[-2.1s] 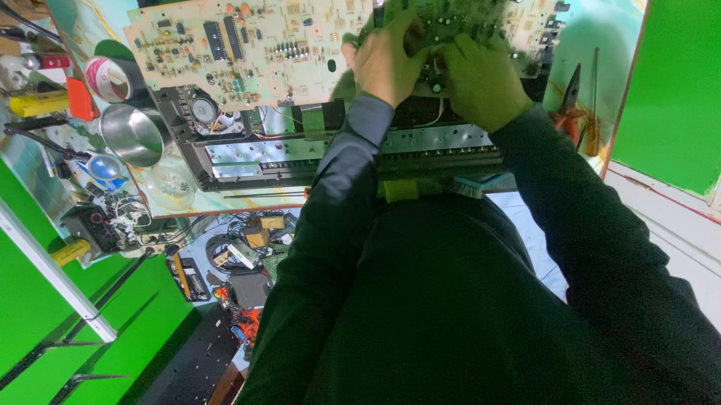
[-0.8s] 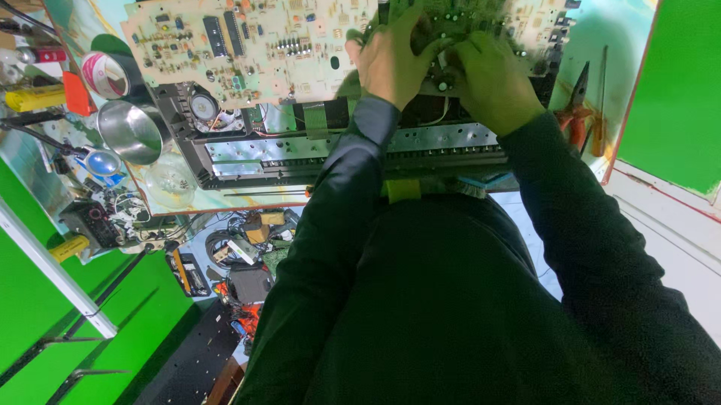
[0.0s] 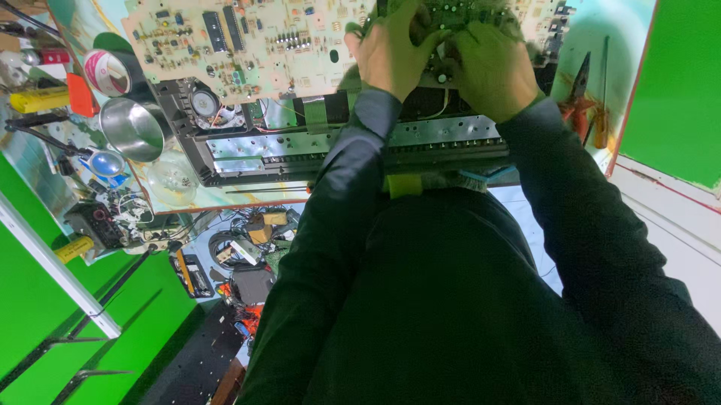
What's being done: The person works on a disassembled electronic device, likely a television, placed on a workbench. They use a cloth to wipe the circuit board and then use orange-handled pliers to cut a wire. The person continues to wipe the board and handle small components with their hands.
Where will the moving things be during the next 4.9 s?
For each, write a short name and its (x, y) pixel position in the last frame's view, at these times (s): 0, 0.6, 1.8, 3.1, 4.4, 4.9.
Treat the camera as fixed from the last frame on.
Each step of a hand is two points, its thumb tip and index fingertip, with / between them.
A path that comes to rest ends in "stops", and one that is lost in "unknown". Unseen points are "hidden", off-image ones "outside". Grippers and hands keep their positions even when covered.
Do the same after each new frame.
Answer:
left hand: (434, 34)/(423, 12) (433, 35)/(420, 8) (429, 36)/(418, 4) (432, 43)/outside (428, 44)/(419, 4) (432, 42)/(419, 7)

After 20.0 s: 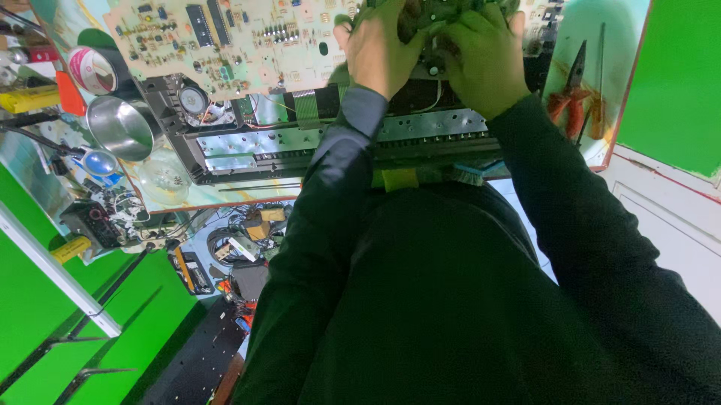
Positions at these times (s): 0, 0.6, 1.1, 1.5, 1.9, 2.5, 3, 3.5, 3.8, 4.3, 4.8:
right hand: (453, 52)/(445, 38) (452, 56)/(452, 47) (443, 68)/(450, 39) (449, 55)/(454, 40) (450, 54)/(454, 38) (450, 54)/(451, 42) (447, 54)/(452, 41) (448, 62)/(451, 38) (446, 53)/(453, 43) (453, 58)/(454, 34) (447, 50)/(451, 40)

